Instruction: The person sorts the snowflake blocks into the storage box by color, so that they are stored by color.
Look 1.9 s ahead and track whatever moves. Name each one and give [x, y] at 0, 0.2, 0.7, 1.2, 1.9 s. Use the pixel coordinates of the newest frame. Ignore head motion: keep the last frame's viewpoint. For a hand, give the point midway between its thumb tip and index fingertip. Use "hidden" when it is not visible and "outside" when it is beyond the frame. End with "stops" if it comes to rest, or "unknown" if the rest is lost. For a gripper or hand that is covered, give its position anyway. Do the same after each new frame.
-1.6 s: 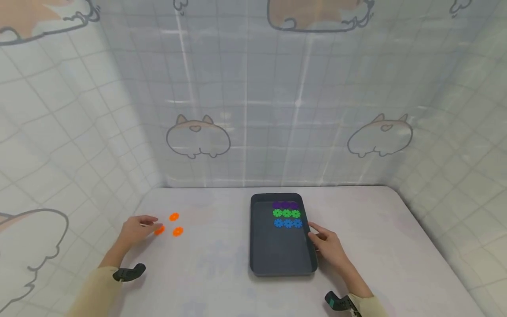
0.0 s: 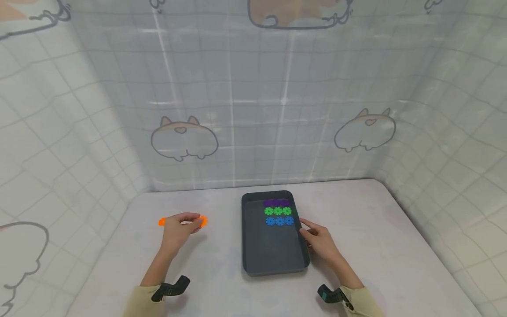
orange snowflake block: [203, 221] [214, 219] [243, 214] [264, 216] [284, 222]
left hand: [192, 221] [203, 219] [233, 214] [256, 215] [276, 220]

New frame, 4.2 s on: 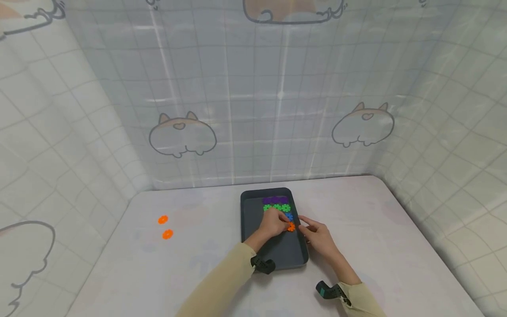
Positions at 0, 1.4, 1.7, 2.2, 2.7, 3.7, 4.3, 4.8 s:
orange snowflake block: [168, 234] [168, 234] [168, 234] [168, 234] [168, 234] [166, 231] [199, 232] [221, 229]
left hand: [283, 226] [281, 220] [257, 211] [192, 220] [158, 233] [158, 236] [192, 229] [213, 228]

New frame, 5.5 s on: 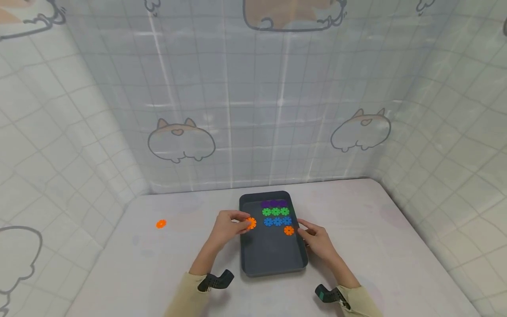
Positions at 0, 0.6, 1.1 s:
orange snowflake block: [251, 224] [276, 224] [282, 225]
left hand: [243, 222] [268, 223] [275, 224]

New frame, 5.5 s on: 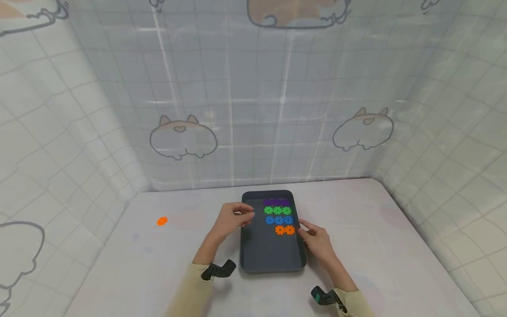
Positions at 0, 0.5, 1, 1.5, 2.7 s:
orange snowflake block: [162, 221] [162, 221] [162, 221] [162, 220] [194, 225]
left hand: [246, 214] [191, 218] [155, 218] [152, 221] [182, 224]

